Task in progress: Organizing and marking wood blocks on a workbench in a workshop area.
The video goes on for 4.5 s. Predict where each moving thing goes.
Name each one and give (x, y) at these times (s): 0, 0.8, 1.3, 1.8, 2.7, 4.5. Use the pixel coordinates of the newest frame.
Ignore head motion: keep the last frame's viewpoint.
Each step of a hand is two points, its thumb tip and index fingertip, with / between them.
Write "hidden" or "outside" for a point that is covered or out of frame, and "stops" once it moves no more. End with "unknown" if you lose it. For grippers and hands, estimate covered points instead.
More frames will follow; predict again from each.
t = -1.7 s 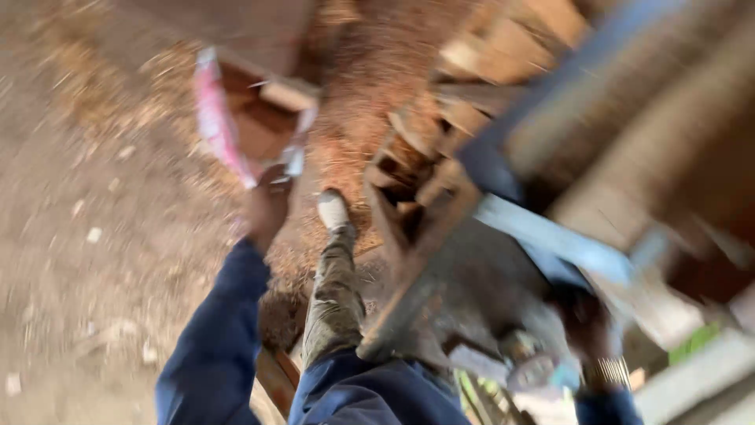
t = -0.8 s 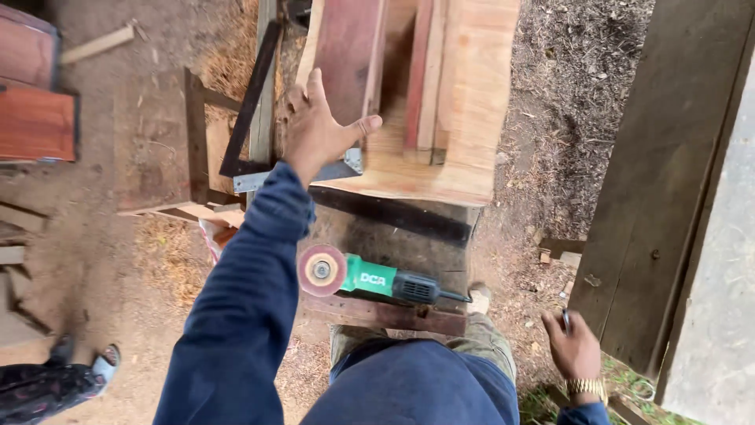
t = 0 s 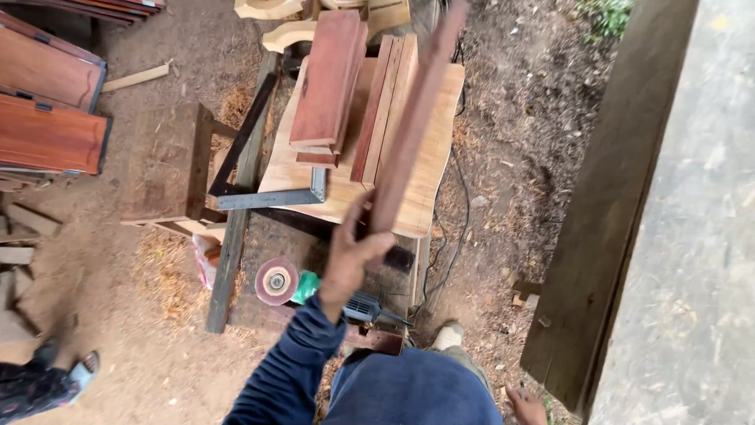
pen: hidden (532, 266) (499, 212) (357, 202) (311, 197) (372, 118)
dark red plank: (415, 118) (472, 161) stops
red plank with dark knot: (326, 78) (326, 78) (326, 78) (326, 78) (381, 75) hidden
steel try square: (283, 197) (283, 197) (283, 197) (283, 197) (307, 175) (339, 209)
left hand: (392, 236)/(373, 187) (423, 234)/(393, 213) (505, 251)/(488, 226) (365, 193)/(363, 213) (327, 188)/(320, 195) (405, 124)/(343, 117)
right hand: (505, 382)/(505, 393) (514, 265)/(509, 271) (499, 224)/(467, 233) (540, 10)/(508, 25) (403, 9)/(402, 26) unknown

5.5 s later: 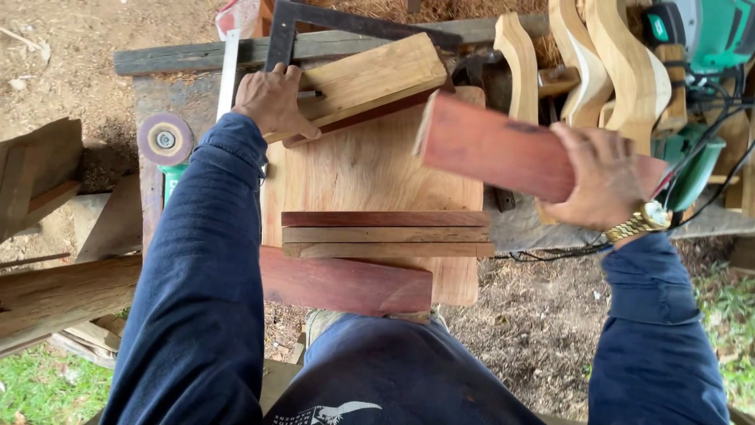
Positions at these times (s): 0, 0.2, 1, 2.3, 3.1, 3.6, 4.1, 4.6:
pen: (307, 93) hidden hidden (290, 285) (293, 285) (295, 284) (291, 289) (189, 351)
red plank with dark knot: (537, 159) (467, 156) (394, 179) stops
yellowish plank: (354, 85) (357, 54) (396, 313) (385, 260) (400, 265) (398, 265) (398, 266) (413, 272)
left hand: (316, 138)/(291, 74) (304, 117)/(273, 50) (307, 335)/(252, 299) (291, 285)/(276, 265) (288, 284)/(283, 263) (289, 283)/(281, 262) (291, 284)/(276, 257) (199, 322)/(223, 302)
right hand: (545, 209)/(558, 130) (489, 191)/(471, 122) (489, 347)/(506, 312) (465, 283)/(489, 272) (465, 280)/(476, 273) (465, 279)/(480, 269) (468, 279)/(482, 269) (465, 288)/(480, 279)

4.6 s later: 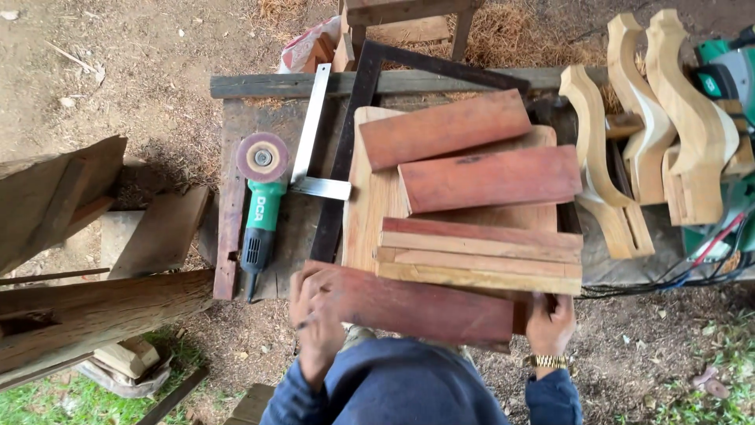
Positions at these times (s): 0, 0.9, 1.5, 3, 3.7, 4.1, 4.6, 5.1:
pen: (306, 321) (367, 292) (380, 273) (322, 316) (349, 305) (352, 297) (358, 303) (357, 279)
yellowish plank: (479, 279) (442, 286) (485, 288) (459, 277) (459, 277) (462, 270) (462, 266) (466, 256)
light orange-tan plank: (479, 262) (462, 263) (527, 265) (449, 320) (467, 297) (468, 287) (468, 289) (470, 274)
pale tan plank: (480, 247) (470, 246) (542, 245) (521, 264) stops
reddish-brown plank: (481, 233) (463, 233) (511, 235) (470, 225) stops
left hand: (321, 291)/(334, 278) (396, 287)/(362, 251) (392, 266)/(381, 246) (351, 306)/(331, 287) (374, 293)/(354, 273) (378, 287)/(358, 266) (371, 280)/(359, 263) (374, 269)/(363, 252)
right hand: (539, 289)/(551, 282) (530, 296)/(548, 282) (623, 298)/(596, 264) (557, 350)/(546, 319) (558, 323)/(571, 297) (536, 311)/(576, 290) (535, 315)/(568, 301) (541, 299)/(567, 282)

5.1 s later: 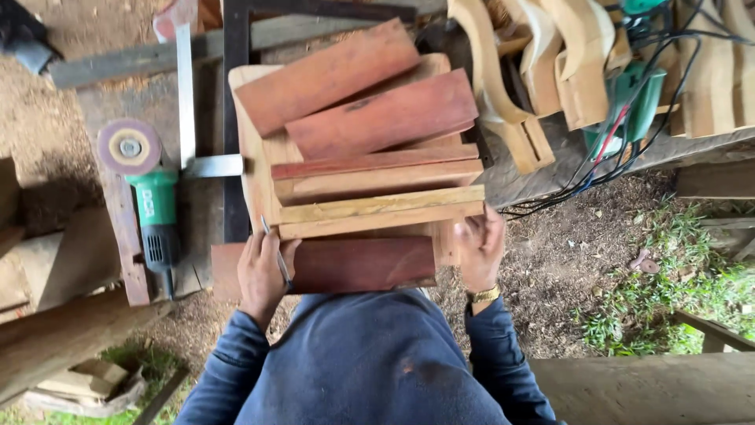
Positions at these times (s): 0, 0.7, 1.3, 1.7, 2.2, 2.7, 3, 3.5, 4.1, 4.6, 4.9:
pen: (277, 254) (252, 233) (252, 247) (253, 246) (245, 259) (248, 261) (247, 261) (246, 269) (229, 265) (229, 271) (230, 263)
yellowish plank: (380, 204) (377, 209) (376, 208) (377, 209) (382, 210) (377, 227) (383, 222) (378, 217) (358, 223) stops
light orange-tan plank: (381, 220) (378, 225) (376, 225) (376, 225) (382, 226) (379, 244) (383, 239) (377, 234) (357, 242) (359, 240) (361, 235)
pale tan plank: (379, 181) (359, 185) (356, 188) (374, 193) (364, 197) (341, 223) (345, 215) (345, 211) (334, 210) (330, 211) (321, 210)
left hand: (292, 240)/(277, 226) (266, 211)/(264, 204) (264, 224)/(261, 215) (265, 224)/(264, 218) (254, 235)/(258, 224) (258, 244)/(262, 233) (258, 244)/(262, 235) (265, 241)/(259, 234) (254, 244)/(245, 236) stops
right hand: (459, 226)/(480, 204) (477, 194)/(475, 169) (469, 199)/(474, 175) (482, 203)/(478, 183) (481, 207)/(480, 192) (476, 208)/(479, 181) (478, 211)/(487, 185) (470, 214)/(478, 188) (460, 221)/(473, 193) stops

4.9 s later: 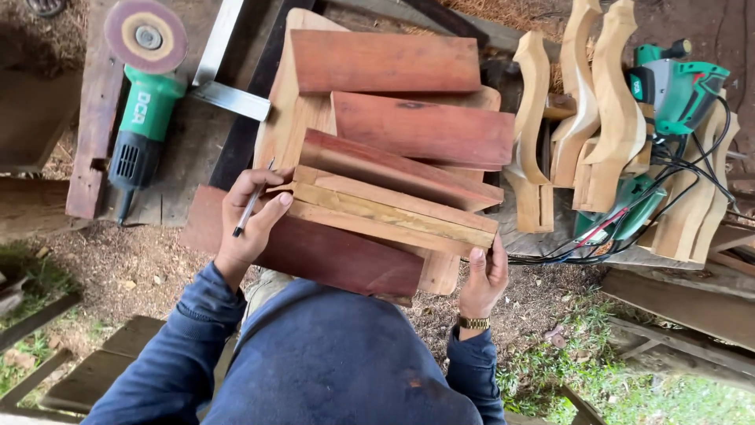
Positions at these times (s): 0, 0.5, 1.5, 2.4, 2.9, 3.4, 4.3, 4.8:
pen: (250, 204) (256, 203) (267, 220) (270, 220) (276, 219) (265, 212) (276, 219) (281, 214)
yellowish plank: (393, 216) (393, 213) (394, 207) (391, 211) (391, 204) (384, 203) (389, 208) (395, 207)
light orange-tan plank: (387, 230) (388, 227) (389, 223) (383, 224) (385, 218) (377, 218) (381, 223) (388, 222)
pale tan plank: (396, 198) (396, 197) (397, 191) (393, 195) (393, 187) (386, 187) (391, 193) (398, 192)
left hand: (286, 196)/(280, 183) (291, 197)/(284, 181) (295, 204)/(286, 195) (300, 209)/(288, 200) (301, 206)/(288, 192) (288, 203)/(276, 189) (299, 206)/(292, 191) (305, 201)/(298, 184)
right hand: (477, 250)/(494, 231) (478, 249)/(493, 229) (483, 245)/(493, 226) (487, 249)/(499, 231) (480, 251)/(492, 235) (477, 253)/(489, 236) (460, 252)/(476, 239) (457, 250)/(479, 239)

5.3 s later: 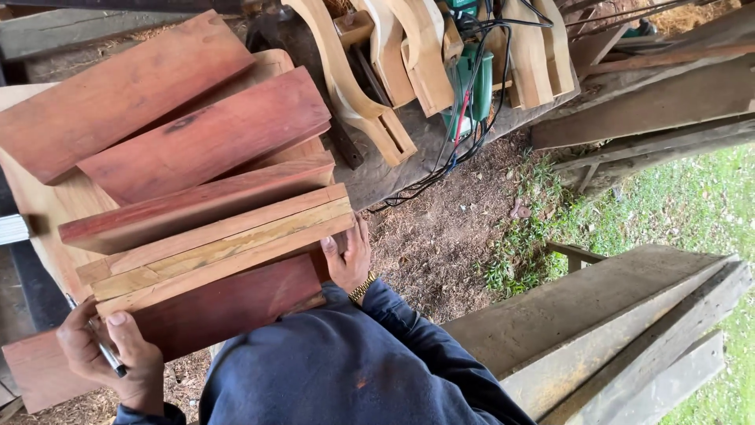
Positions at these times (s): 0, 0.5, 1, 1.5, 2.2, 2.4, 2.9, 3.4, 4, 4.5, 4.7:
pen: (98, 339) (91, 342) (94, 339) (93, 343) (87, 341) (90, 339) (101, 341) (99, 345) (86, 351) stops
left hand: (111, 314)/(104, 311) (109, 315)/(91, 304) (110, 317)/(95, 306) (110, 315)/(89, 308) (101, 311)/(85, 305) (102, 312)/(85, 302) (108, 314)/(89, 300) (110, 317)/(91, 299) (105, 323)/(63, 309) stops
right hand: (321, 238)/(341, 209) (313, 235)/(337, 207) (312, 235)/(336, 207) (311, 239)/(332, 208) (357, 237)/(376, 200) (381, 233)/(393, 204) (330, 238)/(340, 200) (326, 232)/(342, 196) (311, 240)/(322, 202) stops

